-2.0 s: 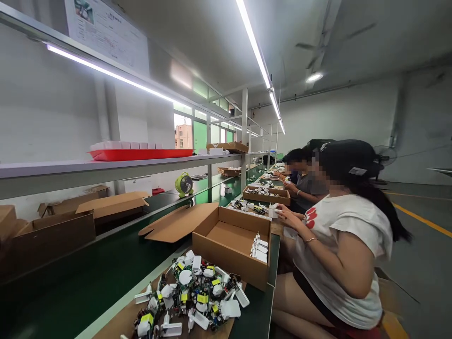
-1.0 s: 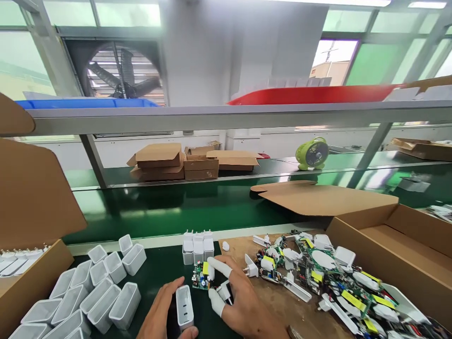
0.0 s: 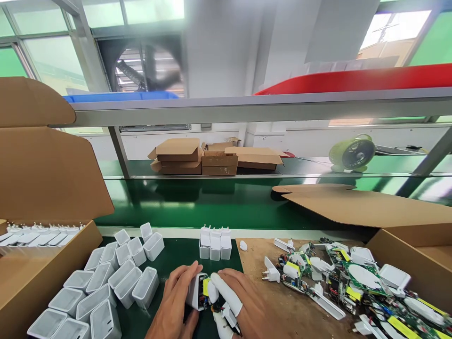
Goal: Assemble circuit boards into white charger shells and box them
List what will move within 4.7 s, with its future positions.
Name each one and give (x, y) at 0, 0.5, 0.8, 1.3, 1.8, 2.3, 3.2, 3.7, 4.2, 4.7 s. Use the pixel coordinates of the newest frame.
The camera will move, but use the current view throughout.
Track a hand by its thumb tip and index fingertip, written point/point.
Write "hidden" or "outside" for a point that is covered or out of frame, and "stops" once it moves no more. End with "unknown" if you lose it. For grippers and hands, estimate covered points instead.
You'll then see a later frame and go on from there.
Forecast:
white charger shell: (196, 291) (196, 292) (197, 295) (198, 297) (208, 296) (209, 300) (203, 296) (208, 299) (209, 306) (207, 314)
circuit board with white plug cap: (208, 291) (208, 291) (208, 293) (207, 295) (207, 292) (207, 292) (208, 280) (207, 291) (208, 298) (207, 306)
left hand: (189, 304)/(197, 266) (185, 303)/(197, 266) (187, 306)/(199, 268) (190, 307)/(199, 269) (198, 300)/(192, 264) (201, 289)/(199, 268) (212, 326)/(201, 271) (206, 305)/(210, 293) (206, 311)/(210, 305) (205, 319)/(209, 312)
right hand: (233, 320)/(213, 279) (236, 321)/(210, 286) (232, 326)/(207, 294) (226, 319)/(205, 290) (222, 304)/(211, 276) (230, 319)/(208, 308) unknown

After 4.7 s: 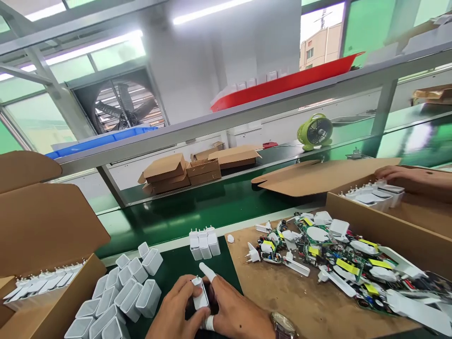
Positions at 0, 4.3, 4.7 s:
row of three white chargers: (204, 244) (13, 299) (16, 312)
white charger shell: (201, 301) hidden (209, 267)
circuit board with white plug cap: (200, 295) hidden (208, 259)
left hand: (199, 306)/(201, 299) (85, 266)/(84, 270) (137, 257)/(141, 240)

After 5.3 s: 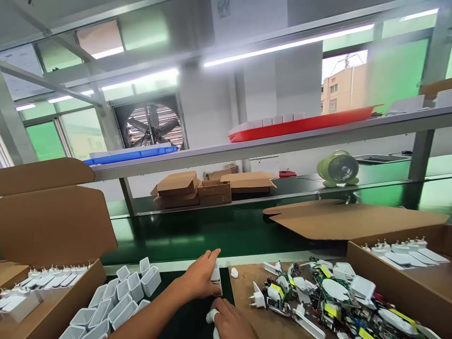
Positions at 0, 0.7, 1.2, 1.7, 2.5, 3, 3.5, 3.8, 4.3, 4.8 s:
white charger shell: (143, 306) (142, 319) (184, 323) (186, 320) hidden hidden (187, 334) (182, 322) (180, 312) (181, 315)
circuit board with white plug cap: (275, 295) (275, 295) (275, 295) (275, 295) (265, 288) (239, 316) outside outside outside hidden
left hand: (219, 297)/(220, 249) (134, 338)/(140, 337) (191, 332)/(188, 295) (194, 331)/(192, 294) unknown
right hand: outside/(210, 327) outside/(209, 329) outside outside (269, 292)/(261, 280) unknown

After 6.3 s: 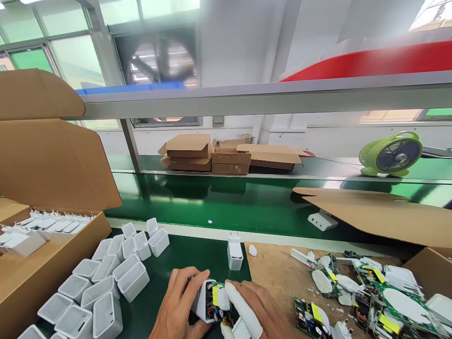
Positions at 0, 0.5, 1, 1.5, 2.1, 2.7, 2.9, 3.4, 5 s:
white charger shell: (203, 300) (203, 302) (202, 302) (202, 304) (219, 305) (215, 312) (216, 315) (221, 297) (223, 258)
circuit board with white plug cap: (218, 299) (218, 301) (217, 299) (215, 301) (216, 301) (210, 303) (211, 305) (223, 278) (223, 251)
left hand: (204, 302)/(209, 274) (201, 302)/(210, 275) (200, 304)/(209, 275) (204, 305)/(209, 276) (214, 318)/(215, 279) (212, 308)/(207, 269) (211, 308)/(206, 269) (219, 320)/(203, 264) (223, 209)/(220, 223)
right hand: (242, 316)/(228, 285) (239, 315)/(227, 286) (244, 323)/(225, 282) (246, 337)/(222, 287) (235, 323)/(213, 293) (237, 335)/(211, 316) (232, 335)/(210, 321) (231, 293)/(220, 287) unknown

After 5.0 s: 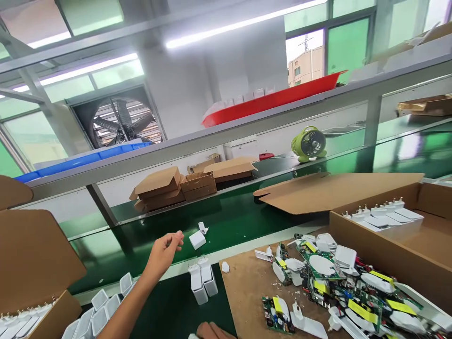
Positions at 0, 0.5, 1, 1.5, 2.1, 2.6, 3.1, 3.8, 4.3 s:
white charger with plug cap: (198, 239) (192, 240) (175, 300) outside outside outside outside outside outside
left hand: (183, 234)/(187, 248) (195, 239)/(192, 234) (181, 316)/(181, 275) outside (171, 337)/(185, 309) (145, 316)/(163, 302) (162, 337)/(175, 330) outside outside/(172, 316)

